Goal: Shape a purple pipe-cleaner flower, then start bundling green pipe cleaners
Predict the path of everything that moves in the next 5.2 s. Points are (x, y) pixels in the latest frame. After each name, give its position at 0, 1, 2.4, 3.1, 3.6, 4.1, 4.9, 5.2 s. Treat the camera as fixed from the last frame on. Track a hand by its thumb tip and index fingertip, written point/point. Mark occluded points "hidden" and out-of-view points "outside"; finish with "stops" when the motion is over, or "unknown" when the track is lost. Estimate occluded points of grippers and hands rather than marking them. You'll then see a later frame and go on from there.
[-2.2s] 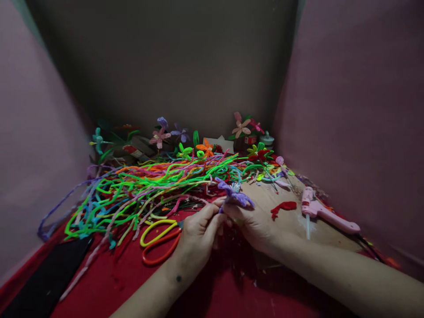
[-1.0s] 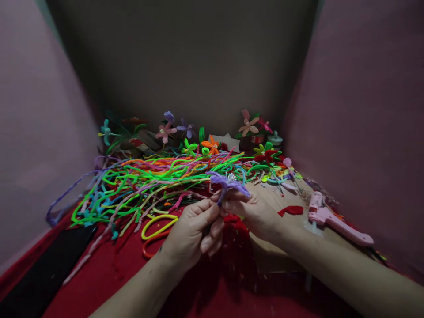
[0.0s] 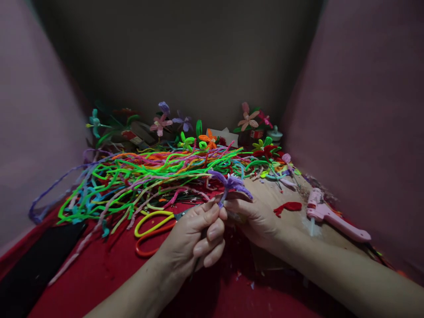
left hand: (222, 206)/(227, 216) (225, 208)/(221, 226) (219, 209)/(219, 222) (223, 206)/(224, 221) (221, 216)/(221, 217) (217, 215)/(222, 218) (225, 207)/(222, 222) (223, 210)/(227, 218)
right hand: (225, 205)/(225, 207) (225, 204)/(217, 197) (224, 206)/(219, 200) (227, 207)/(220, 198) (224, 205)/(223, 202) (222, 207)/(217, 202) (225, 205)/(217, 198) (226, 208)/(219, 197)

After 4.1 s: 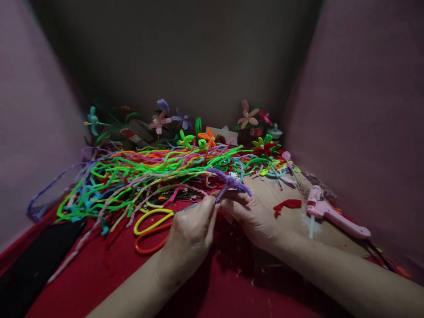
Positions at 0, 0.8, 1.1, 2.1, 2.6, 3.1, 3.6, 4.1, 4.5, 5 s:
purple pipe-cleaner flower: (229, 183) (233, 182) (235, 184) (235, 196) (235, 184) (236, 181) (233, 180) (231, 182) (231, 180) (230, 179)
left hand: (216, 212)/(221, 215) (225, 203)/(222, 218) (223, 207)/(226, 214) (226, 212)/(227, 218) (218, 211)/(223, 207) (225, 205)/(217, 214) (223, 204)/(225, 211) (222, 206)/(223, 212) (227, 203)/(221, 214) (223, 206)/(226, 217)
right hand: (222, 204)/(216, 199) (224, 202)/(216, 195) (226, 205)/(218, 194) (238, 216)/(230, 193) (225, 204)/(222, 193) (229, 204)/(219, 189) (229, 204)/(221, 199) (224, 205)/(216, 198) (227, 200)/(216, 196) (226, 201)/(214, 196)

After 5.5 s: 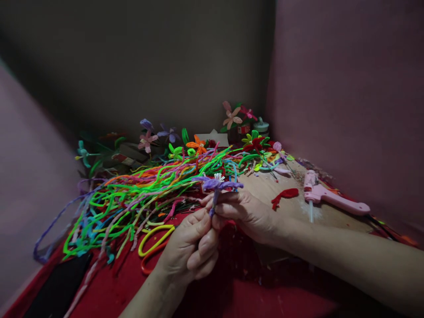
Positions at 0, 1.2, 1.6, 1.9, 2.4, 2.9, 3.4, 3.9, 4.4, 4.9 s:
purple pipe-cleaner flower: (217, 185) (221, 187) (221, 186) (222, 187) (225, 190) (225, 201) (224, 210) (221, 214) (219, 208) (219, 206)
left hand: (212, 215)/(218, 225) (211, 215)/(217, 212) (218, 213)/(217, 219) (216, 210)/(218, 218) (219, 211)/(222, 213) (219, 217)/(218, 212) (188, 217)/(204, 218) (208, 219)/(211, 230) (227, 240)/(219, 244) (225, 238)/(220, 234)
right hand: (215, 209)/(209, 213) (214, 210)/(209, 204) (216, 211)/(209, 204) (216, 210)/(207, 203) (219, 209)/(211, 207) (216, 219)/(221, 196) (218, 212)/(218, 221) (216, 218)/(216, 225) (216, 211)/(217, 220) (219, 210)/(225, 224)

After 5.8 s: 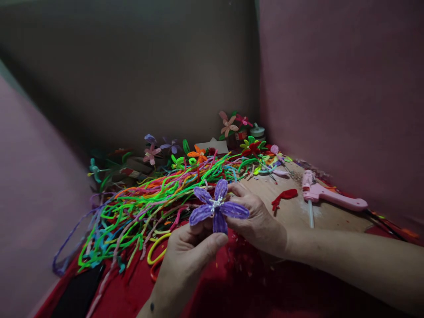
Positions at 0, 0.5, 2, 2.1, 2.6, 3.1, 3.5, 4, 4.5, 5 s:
purple pipe-cleaner flower: (217, 207) (216, 205) (225, 195) (221, 193) (218, 191) (222, 191) stops
left hand: (227, 234)/(224, 231) (227, 232)/(224, 212) (219, 222)/(223, 217) (217, 220)/(221, 217) (216, 216)/(216, 225) (220, 218)/(220, 232) (213, 225)/(219, 220) (215, 221)/(214, 234) (219, 218)/(219, 232) (217, 221)/(219, 235)
right hand: (219, 214)/(226, 225) (218, 215)/(217, 220) (215, 213)/(215, 207) (214, 219)/(210, 205) (216, 213)/(210, 205) (220, 214)/(215, 209) (217, 216)/(214, 211) (217, 216)/(209, 207) (218, 215)/(214, 209) (219, 214)/(211, 207)

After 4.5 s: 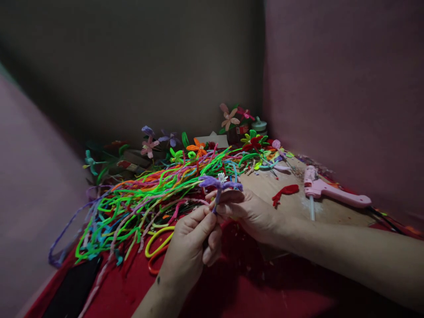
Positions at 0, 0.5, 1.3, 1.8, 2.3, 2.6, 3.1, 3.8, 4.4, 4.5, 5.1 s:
purple pipe-cleaner flower: (221, 185) (222, 187) (223, 191) (225, 192) (222, 191) (223, 192) (224, 195) (223, 194) (217, 191) stops
left hand: (218, 212)/(218, 227) (217, 216)/(219, 230) (220, 216)/(225, 227) (215, 221)/(221, 222) (216, 215)/(216, 222) (218, 215)/(221, 214) (216, 219)/(222, 232) (219, 221)/(223, 221) (221, 216)/(223, 226) (220, 216)/(221, 219) (214, 223)/(223, 234)
right hand: (218, 209)/(213, 203) (219, 208)/(210, 201) (218, 213)/(211, 210) (218, 211)/(213, 206) (219, 218)/(214, 214) (219, 217)/(211, 210) (219, 216)/(207, 202) (220, 211)/(211, 208) (219, 213)/(212, 204) (219, 216)/(215, 202) (219, 220)/(209, 208)

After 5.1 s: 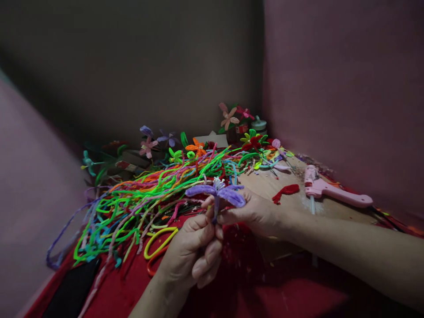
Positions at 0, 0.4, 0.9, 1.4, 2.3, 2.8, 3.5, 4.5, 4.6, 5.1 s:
purple pipe-cleaner flower: (217, 192) (222, 189) (224, 191) (221, 192) (228, 188) (224, 186) (222, 191) (223, 206) (218, 176) (229, 161)
left hand: (213, 225)/(223, 236) (223, 218)/(225, 219) (219, 221)/(223, 229) (221, 219)/(229, 227) (224, 214)/(222, 214) (222, 211)/(218, 222) (223, 215)/(223, 216) (219, 223)/(213, 214) (222, 209)/(217, 214) (229, 196)/(231, 205)
right hand: (218, 222)/(208, 210) (219, 215)/(211, 203) (221, 215)/(212, 210) (221, 221)/(214, 213) (220, 209)/(216, 201) (217, 214)/(210, 203) (220, 215)/(210, 216) (215, 216)/(210, 194) (215, 200)/(207, 190) (227, 191)/(219, 184)

